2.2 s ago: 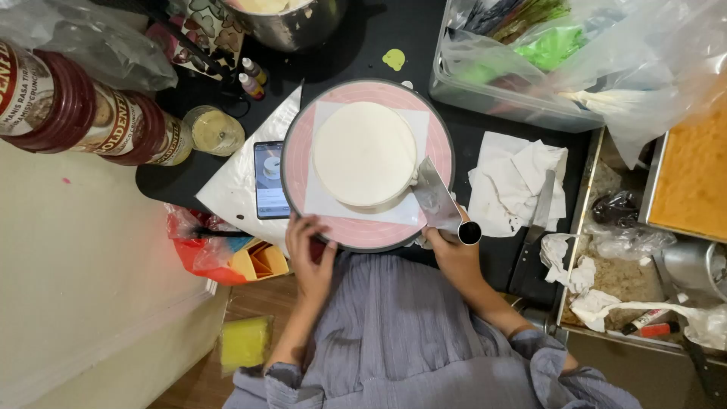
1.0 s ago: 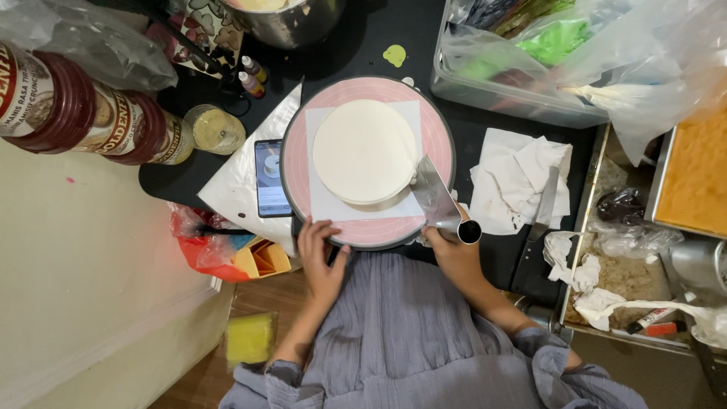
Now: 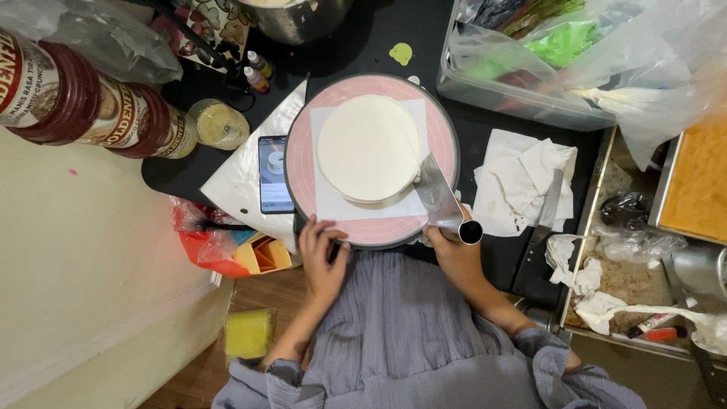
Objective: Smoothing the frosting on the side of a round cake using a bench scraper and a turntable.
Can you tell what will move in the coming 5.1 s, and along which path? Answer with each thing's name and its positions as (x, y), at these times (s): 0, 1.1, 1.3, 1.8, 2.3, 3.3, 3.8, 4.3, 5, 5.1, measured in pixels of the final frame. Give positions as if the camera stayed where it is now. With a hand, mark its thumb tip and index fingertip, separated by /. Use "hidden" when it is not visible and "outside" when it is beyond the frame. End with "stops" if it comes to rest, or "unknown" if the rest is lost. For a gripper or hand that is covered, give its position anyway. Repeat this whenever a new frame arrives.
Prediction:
left hand: (349, 243)/(345, 238) (358, 243)/(354, 240) (352, 238)/(348, 234) (347, 231)/(340, 225) (342, 230)/(339, 226) (362, 244)/(357, 242) (361, 247)/(356, 243) (364, 247)/(361, 242) (360, 242)/(354, 237) (366, 250)/(362, 245)

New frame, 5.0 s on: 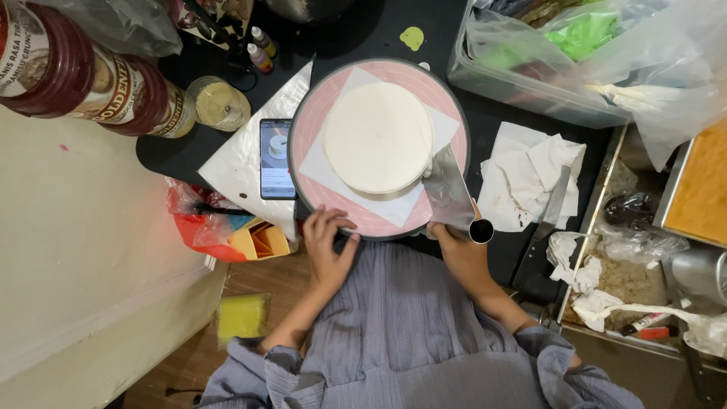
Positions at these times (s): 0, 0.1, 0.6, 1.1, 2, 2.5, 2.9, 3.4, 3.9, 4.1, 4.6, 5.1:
left hand: (360, 233)/(354, 228) (366, 241)/(362, 237) (366, 237)/(364, 234) (359, 230)/(355, 229) (351, 224)/(347, 220) (361, 231)/(359, 230) (348, 221)/(349, 223) (365, 239)/(363, 238) (363, 236)/(360, 234) (356, 228)/(352, 223) (347, 220)/(343, 217) (350, 224)/(347, 221)
right hand: (424, 227)/(432, 216) (423, 228)/(432, 214) (425, 226)/(433, 215) (424, 227)/(435, 214) (426, 230)/(434, 214) (422, 227)/(431, 213) (421, 225)/(431, 217) (426, 226)/(441, 200) (423, 227)/(435, 205) (423, 225)/(434, 203) (428, 227)/(438, 206) (425, 230)/(434, 210)

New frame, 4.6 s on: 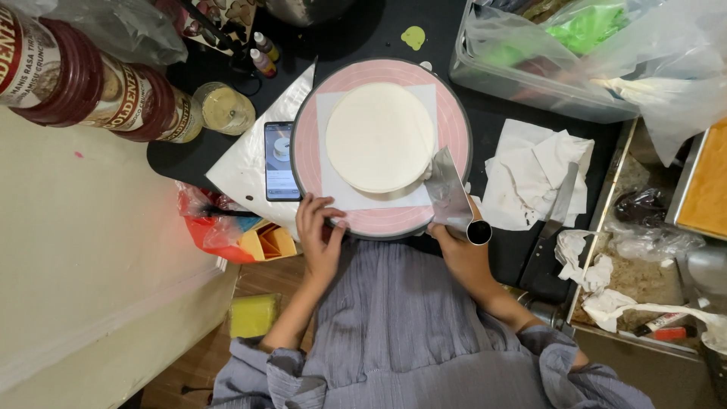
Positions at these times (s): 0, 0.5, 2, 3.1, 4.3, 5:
left hand: (349, 221)/(345, 218) (352, 225)/(349, 222) (358, 230)/(353, 227) (354, 229)/(353, 228) (369, 242)/(366, 242) (369, 244)/(364, 241)
right hand: (428, 228)/(438, 206) (426, 231)/(435, 211) (422, 229)/(438, 195) (428, 228)/(439, 198) (426, 228)/(440, 194) (425, 229)/(443, 192)

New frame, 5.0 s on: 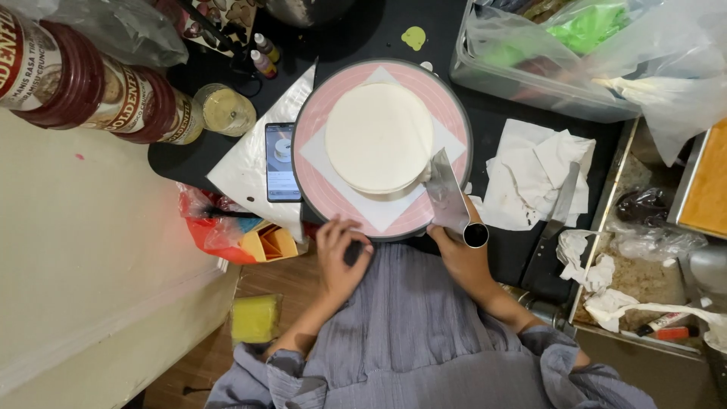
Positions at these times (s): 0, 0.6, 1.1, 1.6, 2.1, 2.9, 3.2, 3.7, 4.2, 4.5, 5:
metal bench scraper: (450, 198) (454, 198) (454, 195) (455, 198) (454, 199) (450, 202) (463, 215) (599, 159) (505, 154) (483, 155) (476, 154)
pink turntable with grey rim: (382, 150) (385, 151) (385, 150) (384, 151) (384, 151) (383, 152) (382, 149) (383, 153) (405, 145) (405, 145) (392, 153)
round white frosted cake on square board: (379, 140) (380, 141) (382, 140) (381, 143) (382, 141) (380, 140) (380, 138) (382, 140) (402, 135) (402, 135) (383, 148)
left hand: (372, 247)/(367, 244) (377, 255)/(371, 251) (375, 251)/(370, 244) (372, 244)/(368, 242) (377, 250)/(373, 249) (392, 260)/(392, 257) (383, 259)/(383, 259) (382, 252)/(378, 252) (347, 152)/(351, 141) (467, 55)/(471, 54) (473, 121)/(454, 120)
right hand: (428, 232)/(446, 195) (425, 232)/(446, 194) (426, 232)/(444, 195) (428, 231)/(444, 195) (428, 231)/(445, 196) (424, 232)/(444, 194) (437, 247)/(446, 234) (556, 196)/(588, 168) (486, 186)/(514, 163) (476, 186)/(485, 156) (476, 186)/(475, 157)

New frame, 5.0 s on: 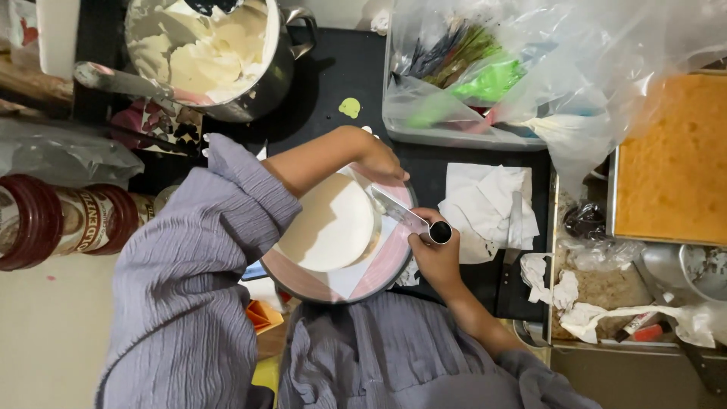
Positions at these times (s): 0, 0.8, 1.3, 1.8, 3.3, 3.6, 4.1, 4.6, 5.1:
metal bench scraper: (409, 214) (409, 223) (413, 226) (410, 228) (403, 231) (403, 231) (404, 233) (406, 236) (403, 239)
round white frosted cake on square board: (325, 222) (327, 216) (329, 212) (331, 208) (327, 204) stops
left hand: (404, 179)/(391, 176) (386, 147)/(372, 149) (343, 137)/(331, 139) (296, 148)/(289, 137) (301, 304)/(285, 263) (327, 330)/(325, 298) (328, 312)/(327, 298) (333, 312)/(332, 309) (355, 324)/(353, 318)
right hand: (416, 243)/(408, 217) (413, 251)/(408, 222) (412, 256)/(409, 226) (407, 260)/(403, 227) (399, 265)/(400, 230) (400, 266)/(399, 234) (399, 269)/(400, 234) stops

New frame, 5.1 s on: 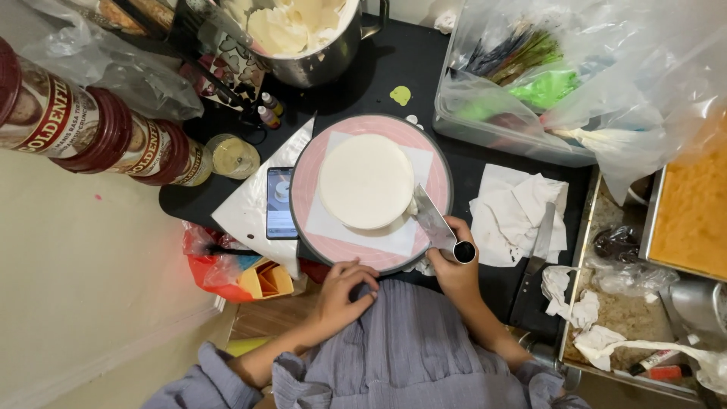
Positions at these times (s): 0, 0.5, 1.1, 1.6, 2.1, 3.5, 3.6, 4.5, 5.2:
metal bench scraper: (438, 225) (492, 238) (559, 266) (564, 283) (534, 338) (576, 227) (572, 228) (449, 178) (444, 183)
left hand: (376, 299)/(375, 293) (396, 294)/(398, 290) (437, 284)/(442, 279) (485, 305)/(496, 277) (462, 310)/(488, 293) (285, 118)/(301, 121) (302, 96)/(318, 104) (446, 117)/(419, 129) (456, 128)/(425, 138)
right hand: (428, 256)/(436, 222) (471, 269)/(465, 272) (596, 288)/(568, 250) (563, 312)/(552, 298) (493, 358)/(513, 298) (529, 247)/(544, 221) (529, 248)/(539, 228) (447, 207)/(450, 178) (449, 214)/(446, 185)

